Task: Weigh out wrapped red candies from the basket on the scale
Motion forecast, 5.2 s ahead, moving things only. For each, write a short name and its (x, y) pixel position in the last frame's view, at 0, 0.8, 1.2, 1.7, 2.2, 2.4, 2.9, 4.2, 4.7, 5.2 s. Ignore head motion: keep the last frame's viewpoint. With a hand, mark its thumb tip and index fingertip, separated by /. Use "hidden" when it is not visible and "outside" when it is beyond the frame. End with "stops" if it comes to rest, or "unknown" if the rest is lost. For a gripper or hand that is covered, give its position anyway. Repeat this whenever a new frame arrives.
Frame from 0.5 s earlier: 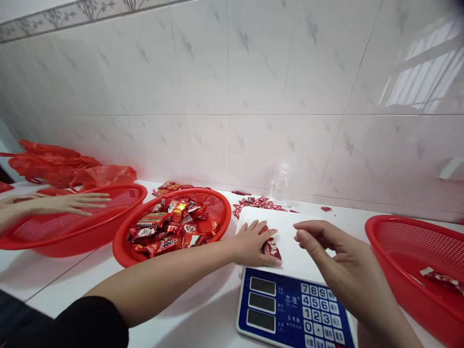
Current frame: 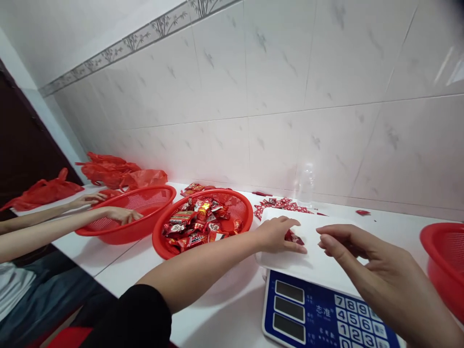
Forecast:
handful of red and gold candies: hidden (222, 229) (266, 216) (296, 242) (299, 241) (304, 243) (307, 235) (266, 220) (263, 225) (265, 226)
left hand: (302, 243)/(297, 223) (227, 230)/(229, 225) (271, 204)/(269, 200) (289, 224)/(286, 221) (288, 220)/(287, 214) (309, 253)/(299, 219) (310, 236)/(303, 223) (264, 197)/(264, 205) (262, 204)/(264, 209) (266, 205)/(266, 211)
right hand: (322, 241)/(317, 236) (333, 252)/(328, 241) (339, 245)/(333, 239) (351, 237)/(338, 235) (351, 234)/(339, 233) (348, 233)/(336, 232) (348, 231)/(340, 231) (275, 236)/(277, 227) (280, 229)/(282, 221) (289, 214)/(291, 209)

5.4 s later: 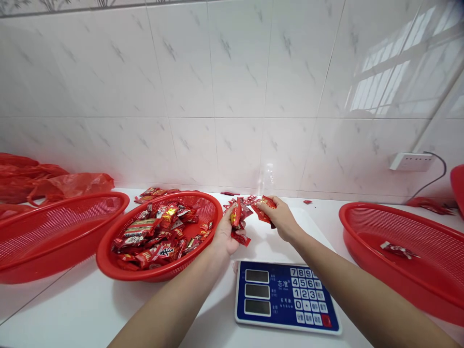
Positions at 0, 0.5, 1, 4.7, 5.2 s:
handful of red and gold candies: (239, 219) (251, 215) (246, 217) hidden hidden
handful of dark red candy packets: hidden hidden hidden (201, 237) (197, 219)
left hand: (237, 205)/(238, 211) (245, 204)/(255, 205) (243, 207)/(254, 202) (204, 252)/(209, 244) (200, 227)/(203, 220)
right hand: (258, 204)/(258, 202) (253, 204)/(254, 200) (253, 209)/(248, 197) unknown

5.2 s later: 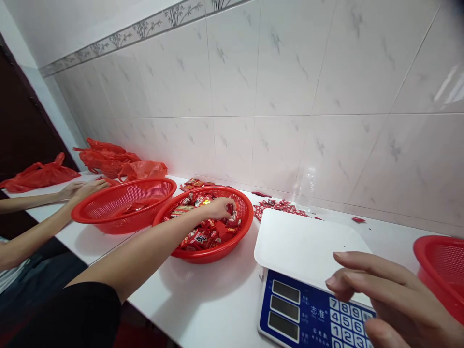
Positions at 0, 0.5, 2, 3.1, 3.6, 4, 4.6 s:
handful of dark red candy packets: (231, 212) (272, 229) (285, 244) stops
left hand: (231, 219)/(235, 213) (272, 230)/(281, 218) (258, 207)/(262, 205) (229, 238)/(237, 235) unknown

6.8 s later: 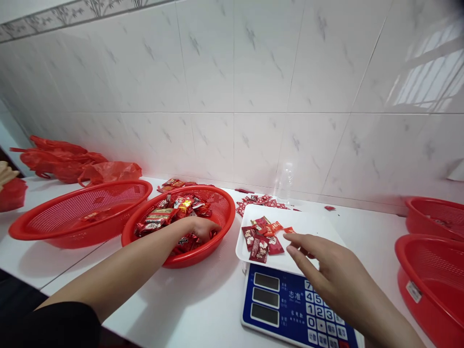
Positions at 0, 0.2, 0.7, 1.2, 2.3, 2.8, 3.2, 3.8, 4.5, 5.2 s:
shiny red candy packet: hidden hidden (238, 209) (318, 263) (318, 263) (318, 263) (318, 263) (318, 263) (318, 263) (318, 252)
left hand: (211, 242)/(215, 238) (211, 241)/(213, 235) (236, 210)/(234, 211) (222, 222)/(223, 218) (208, 244)/(218, 242) (211, 240)/(215, 240) (209, 241)/(212, 239) (206, 243)/(209, 241) (239, 205)/(238, 204) (246, 211)/(245, 208)
right hand: (294, 251)/(283, 240) (290, 251)/(278, 239) (293, 253)/(282, 241) (296, 255)/(283, 237) (290, 255)/(277, 241) (289, 255)/(277, 245) (286, 255)/(274, 245) (287, 253)/(275, 242) (323, 232)/(316, 219) (321, 249)/(315, 241)

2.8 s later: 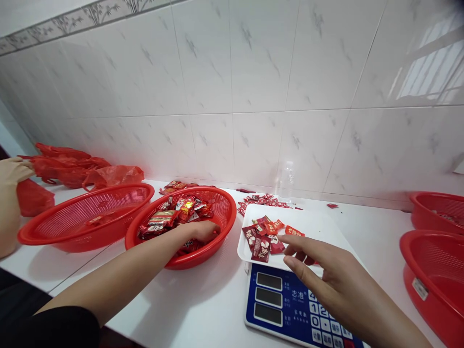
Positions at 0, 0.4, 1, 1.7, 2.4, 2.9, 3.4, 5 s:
shiny red candy packet: (316, 263) (316, 263) (316, 263) (316, 263) (319, 251) hidden hidden hidden
small red candy with gold lettering: hidden hidden hidden (240, 206) (246, 211) (241, 217) (242, 221) (248, 222)
left hand: (213, 241)/(217, 241) (211, 242)/(214, 240) (208, 245)/(211, 242) (239, 205)/(239, 205) (246, 211)/(245, 209) (239, 219)/(238, 215) (242, 222)/(243, 218) (245, 224)/(246, 221)
right hand: (289, 255)/(277, 246) (286, 256)/(274, 245) (287, 253)/(275, 242) (323, 232)/(315, 218) (323, 248)/(316, 240) (266, 245)/(267, 218) (254, 239)/(254, 228) (372, 241)/(371, 227)

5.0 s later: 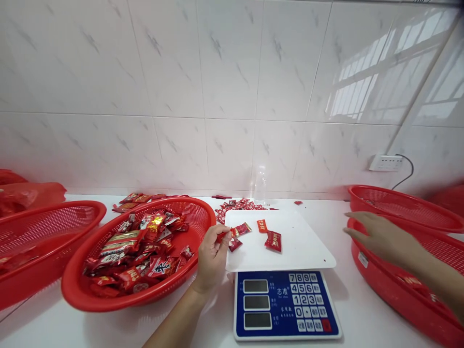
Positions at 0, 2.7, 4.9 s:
small red candy with gold lettering: (232, 233) (237, 245) (243, 258)
left hand: (229, 235)/(230, 231) (240, 245)/(242, 241) (223, 216)/(220, 215)
right hand: (335, 231)/(332, 219) (333, 244)/(331, 232) (267, 311)/(259, 315)

